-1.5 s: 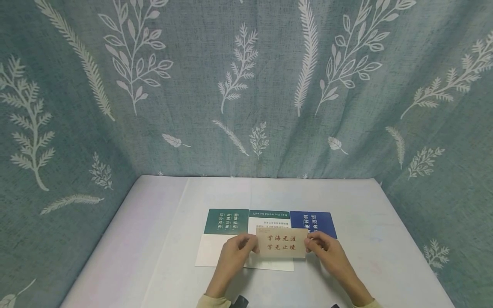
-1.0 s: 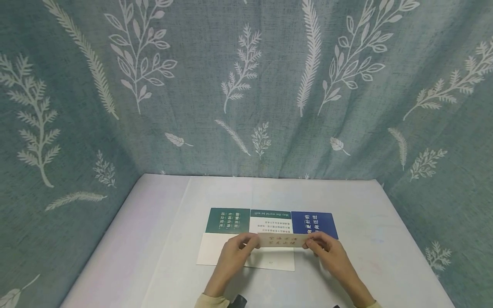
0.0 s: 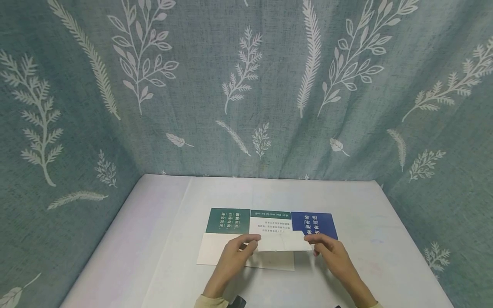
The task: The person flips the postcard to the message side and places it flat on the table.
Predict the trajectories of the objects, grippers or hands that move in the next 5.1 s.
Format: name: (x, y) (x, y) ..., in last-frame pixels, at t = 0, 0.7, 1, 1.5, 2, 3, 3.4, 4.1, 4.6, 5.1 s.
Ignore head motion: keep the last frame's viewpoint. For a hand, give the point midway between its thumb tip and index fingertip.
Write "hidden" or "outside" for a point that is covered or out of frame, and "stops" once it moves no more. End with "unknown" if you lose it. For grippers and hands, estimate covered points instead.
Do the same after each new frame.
beige postcard with red calligraphy and white back: (283, 241) (283, 241) (283, 237) (287, 237) (298, 235) (327, 236) (324, 244) (321, 253) stops
left hand: (253, 238) (252, 236) (250, 234) (254, 233) (265, 230) (292, 233) (289, 240) (288, 249) stops
right hand: (304, 240) (298, 237) (298, 234) (303, 234) (314, 231) (343, 231) (338, 239) (335, 247) stops

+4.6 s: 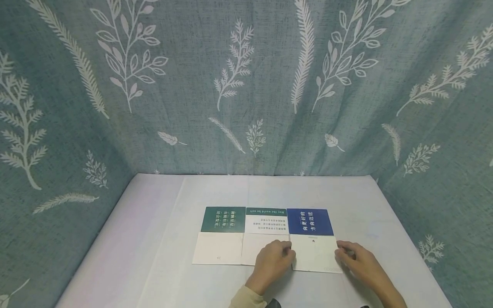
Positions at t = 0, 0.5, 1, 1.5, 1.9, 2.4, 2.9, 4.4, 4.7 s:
left hand: (285, 247) (285, 246) (282, 245) (261, 233) (236, 224) (213, 218) (202, 216) stops
right hand: (329, 245) (329, 244) (329, 242) (319, 228) (304, 223) (277, 220) (255, 216) (238, 217) (237, 216)

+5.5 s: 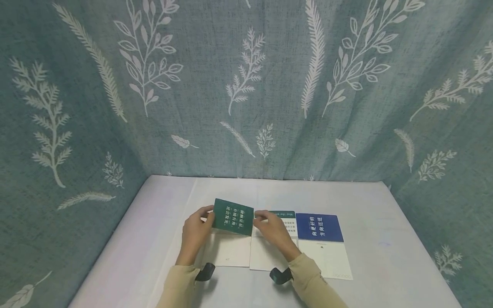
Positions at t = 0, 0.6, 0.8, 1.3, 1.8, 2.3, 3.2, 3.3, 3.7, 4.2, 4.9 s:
dark green postcard with white text and white back: (233, 217) (247, 217) (258, 220) (275, 233) (277, 235) (279, 233) (278, 234) (279, 233) (278, 233) (276, 236) (270, 235)
left hand: (206, 208) (216, 212) (227, 214) (245, 229) (246, 230) (249, 230) (248, 231) (248, 231) (248, 231) (245, 231) (241, 228)
right hand: (249, 215) (270, 210) (276, 215) (292, 227) (293, 229) (295, 231) (294, 231) (295, 231) (294, 232) (293, 234) (286, 232)

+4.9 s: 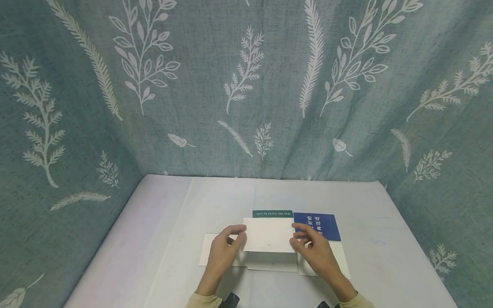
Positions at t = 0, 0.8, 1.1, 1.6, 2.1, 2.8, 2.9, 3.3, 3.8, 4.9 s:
dark green postcard with white text and white back: (269, 235) (253, 226) (246, 220) (235, 210) (231, 212) (228, 217) (228, 218) (230, 220) (231, 221) (226, 219)
left hand: (239, 228) (219, 220) (215, 216) (204, 208) (203, 209) (203, 216) (204, 216) (204, 219) (205, 219) (244, 221)
right hand: (284, 232) (270, 227) (264, 221) (253, 211) (248, 212) (244, 215) (244, 216) (245, 219) (246, 217) (283, 218)

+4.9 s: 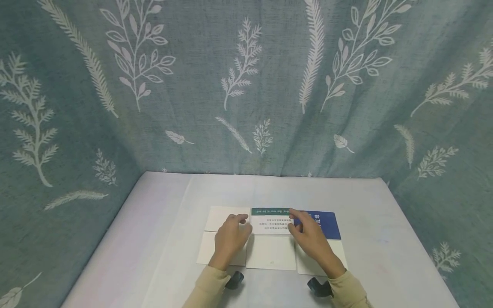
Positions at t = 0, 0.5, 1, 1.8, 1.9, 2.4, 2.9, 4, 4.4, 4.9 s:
left hand: (242, 220) (250, 220) (249, 220) (249, 220) (249, 219) (249, 218) (248, 218) (244, 216) (237, 214) (240, 208)
right hand: (282, 216) (290, 217) (283, 218) (284, 216) (284, 216) (283, 215) (284, 210) (291, 215) (298, 212) (294, 211)

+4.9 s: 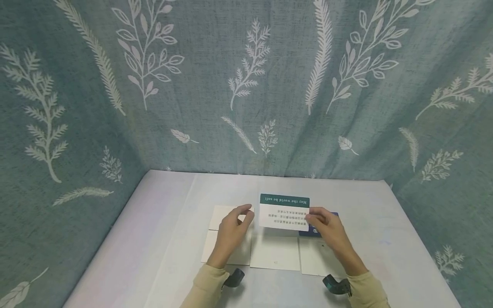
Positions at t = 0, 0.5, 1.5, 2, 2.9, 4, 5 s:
white postcard with green stripe: (284, 212) (279, 217) (276, 221) (276, 221) (276, 221) (275, 224) (275, 219)
left hand: (245, 208) (249, 213) (247, 218) (248, 218) (246, 218) (245, 216) (244, 212)
right hand: (299, 211) (293, 216) (291, 219) (291, 221) (292, 219) (290, 221) (292, 216)

